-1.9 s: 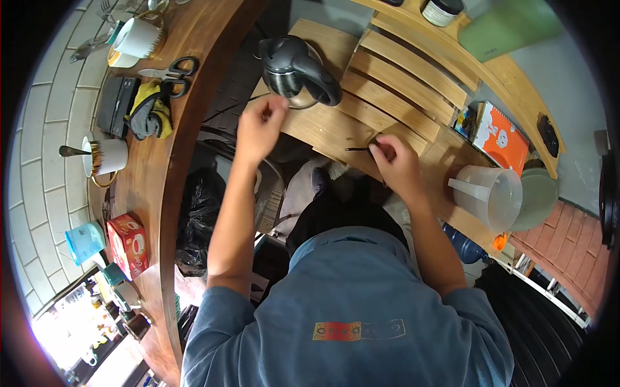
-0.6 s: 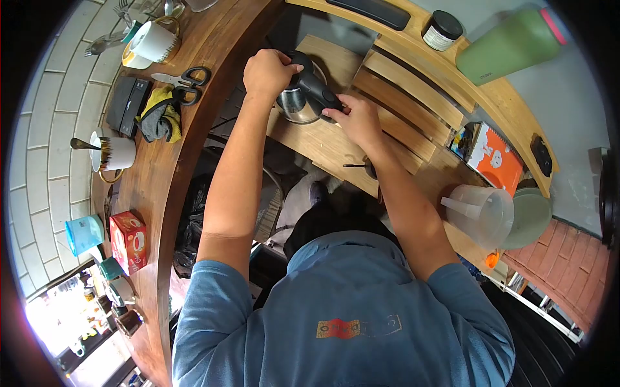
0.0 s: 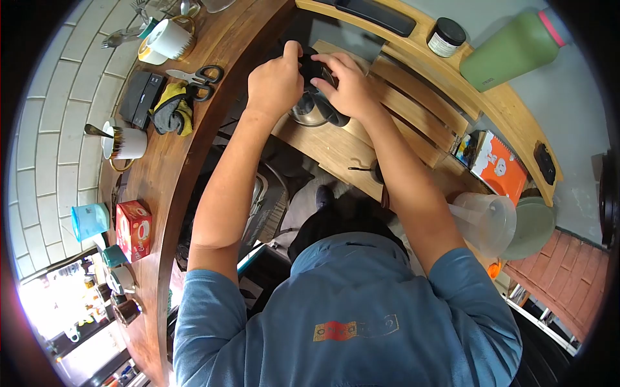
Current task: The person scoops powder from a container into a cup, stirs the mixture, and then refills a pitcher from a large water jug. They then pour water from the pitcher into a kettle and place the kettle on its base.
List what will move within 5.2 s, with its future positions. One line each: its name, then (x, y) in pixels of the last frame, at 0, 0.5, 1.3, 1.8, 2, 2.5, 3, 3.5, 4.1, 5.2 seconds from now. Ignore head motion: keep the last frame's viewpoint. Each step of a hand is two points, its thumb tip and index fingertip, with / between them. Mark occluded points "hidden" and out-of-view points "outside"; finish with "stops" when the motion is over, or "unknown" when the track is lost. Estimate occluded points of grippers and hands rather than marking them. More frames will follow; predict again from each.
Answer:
steel and black electric kettle: (314, 95) (308, 93) (292, 85) (295, 84) (296, 84) (296, 86) (301, 87) (301, 89) (299, 92) (294, 91)
left hand: (293, 71)/(294, 57) (290, 77)/(290, 70) (269, 112)/(267, 110) (268, 112)/(267, 110) (268, 114)/(267, 112) (273, 118)/(272, 115) (278, 120)/(276, 119) (279, 129)/(276, 128) (274, 136)/(271, 135) (246, 131)/(245, 129)
right hand: (317, 79)/(316, 58) (309, 83)/(309, 64) (329, 93)/(334, 81) (337, 100)/(343, 87) (337, 101)/(343, 88) (337, 104)/(343, 93) (340, 111)/(346, 98) (342, 111)/(348, 101) (343, 99)/(347, 95) (289, 80)/(293, 66)

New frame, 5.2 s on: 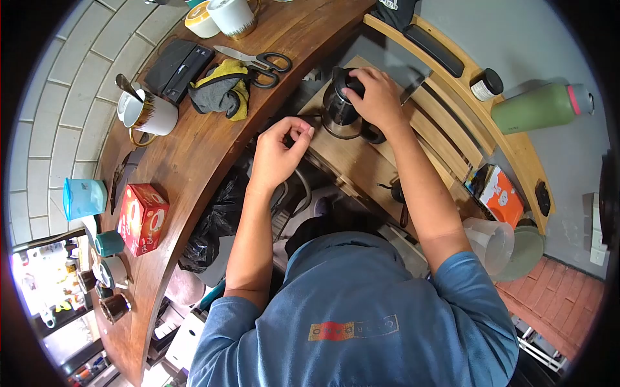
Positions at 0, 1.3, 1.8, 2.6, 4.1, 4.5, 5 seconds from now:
steel and black electric kettle: (346, 103) (349, 103) (352, 104) (347, 103) (469, 256) (462, 260) (450, 251)
small black pot lid with wooden knob: (398, 190) (398, 190) (398, 190) (398, 190) (398, 190) (407, 188) (410, 183)
left hand: (309, 132)/(306, 129) (327, 131)/(324, 128) (322, 137)/(319, 135) (306, 155)/(303, 154) (400, 179)/(401, 173) (411, 198)/(415, 190) (417, 192)/(419, 180)
right hand: (348, 90)/(353, 78) (350, 87)/(359, 75) (380, 123)/(377, 124) (372, 121)/(377, 117) (459, 293)/(464, 289) (457, 289)/(460, 289) (452, 275)/(457, 273)

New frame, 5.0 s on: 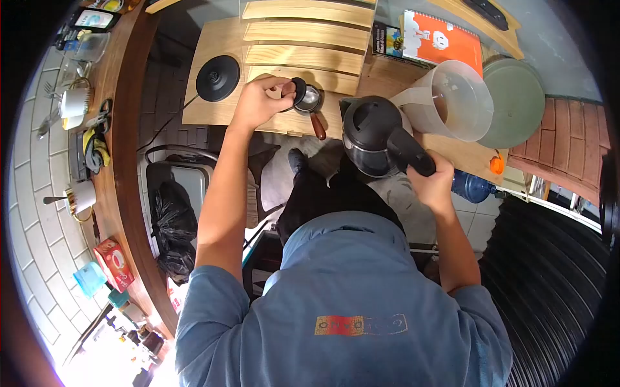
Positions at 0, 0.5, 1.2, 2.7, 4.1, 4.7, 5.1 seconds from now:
steel and black electric kettle: (376, 137) (350, 129) (340, 126) hidden (342, 133) stops
small black pot lid with wooden knob: (295, 91) (276, 103) (269, 108) (263, 113) stops
left hand: (292, 96)/(289, 83) (259, 111)/(257, 98) (245, 117)/(243, 104) (242, 122)/(240, 111) stops
right hand: (410, 166)/(417, 160) (391, 149)/(394, 145) (381, 138)/(383, 132) unknown

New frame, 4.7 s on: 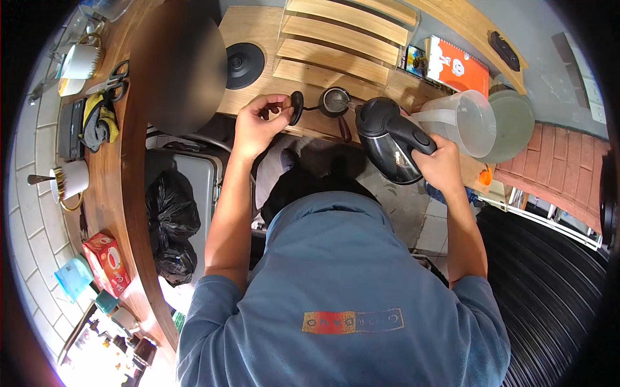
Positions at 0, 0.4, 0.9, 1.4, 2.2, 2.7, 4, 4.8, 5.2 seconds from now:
steel and black electric kettle: (390, 138) (389, 138) (390, 139) (388, 138) (391, 133) (408, 153) (392, 106) (206, 45) (206, 47)
small black pot lid with wooden knob: (294, 107) (295, 107) (293, 108) (292, 107) (298, 104) (331, 98) hidden (338, 98) (338, 98)
left hand: (290, 113)/(288, 102) (289, 112)/(288, 102) (288, 113)/(285, 102) (287, 112)/(285, 102) (294, 109)/(291, 97) (328, 102)/(325, 89) (209, 101)/(211, 92) (188, 24)/(185, 14) (194, 28)/(196, 17)
right hand: (418, 151)/(419, 144) (417, 151)/(417, 144) (416, 151)/(417, 143) (415, 150)/(416, 144) (423, 163)/(426, 162) (431, 191)/(437, 193) (446, 151)/(448, 142) (242, 51)/(250, 47) (235, 53)/(242, 47)

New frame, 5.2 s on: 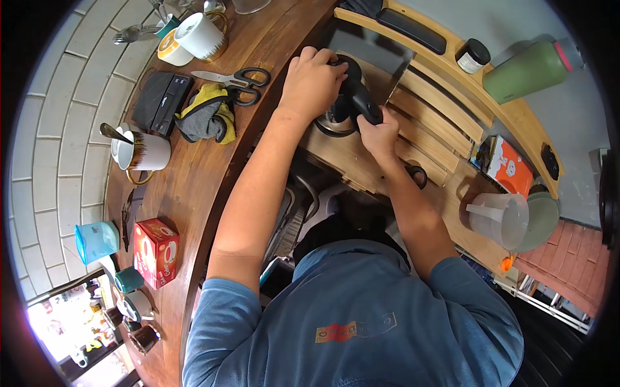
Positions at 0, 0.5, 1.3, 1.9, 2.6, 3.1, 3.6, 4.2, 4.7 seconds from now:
left hand: (342, 76)/(345, 66) (341, 83)/(345, 73) (342, 89)/(346, 78) (346, 85)/(340, 74) (349, 86)/(335, 77) (363, 96)/(357, 81) (367, 118)/(368, 92) (372, 134)/(377, 109) (356, 151)/(351, 145)
right hand: (360, 113)/(366, 110) (356, 117)/(362, 113) (356, 122)/(361, 118) (360, 129)/(374, 117) (359, 133)/(369, 124) (360, 134)/(368, 123) (363, 130)/(371, 116) (390, 97)/(388, 83) (401, 125)/(402, 111)

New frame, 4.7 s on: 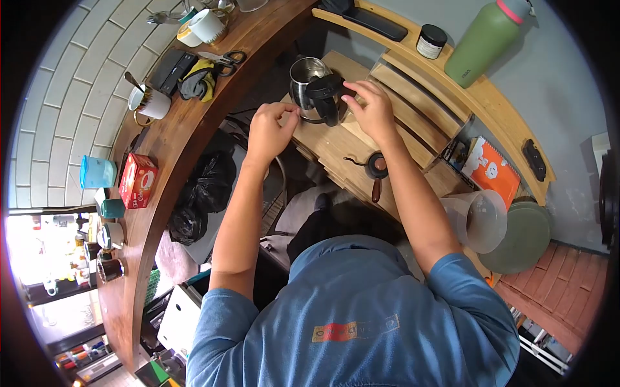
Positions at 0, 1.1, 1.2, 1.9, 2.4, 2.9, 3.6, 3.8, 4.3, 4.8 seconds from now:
clear plastic pitcher with flower print: hidden (375, 372) (375, 372) (357, 352) (382, 360) (463, 365) (545, 246) (530, 205) (339, 65) (269, 34)
left hand: (297, 112)/(295, 109) (446, 334)/(448, 332) (442, 341)/(443, 339) (401, 351)/(401, 350) (418, 349)/(418, 348) (485, 336)/(488, 335) (445, 112)/(448, 107) (334, 90)/(339, 85) (252, 85)/(257, 81) (266, 76)/(269, 76)
right hand: (345, 97)/(347, 85) (421, 342)/(421, 341) (412, 351)/(411, 349) (357, 340)/(355, 337) (372, 348)/(370, 349) (433, 378)/(438, 380) (559, 302)/(565, 282) (575, 211)/(573, 183) (433, 10)/(444, 41) outside/(377, 17)

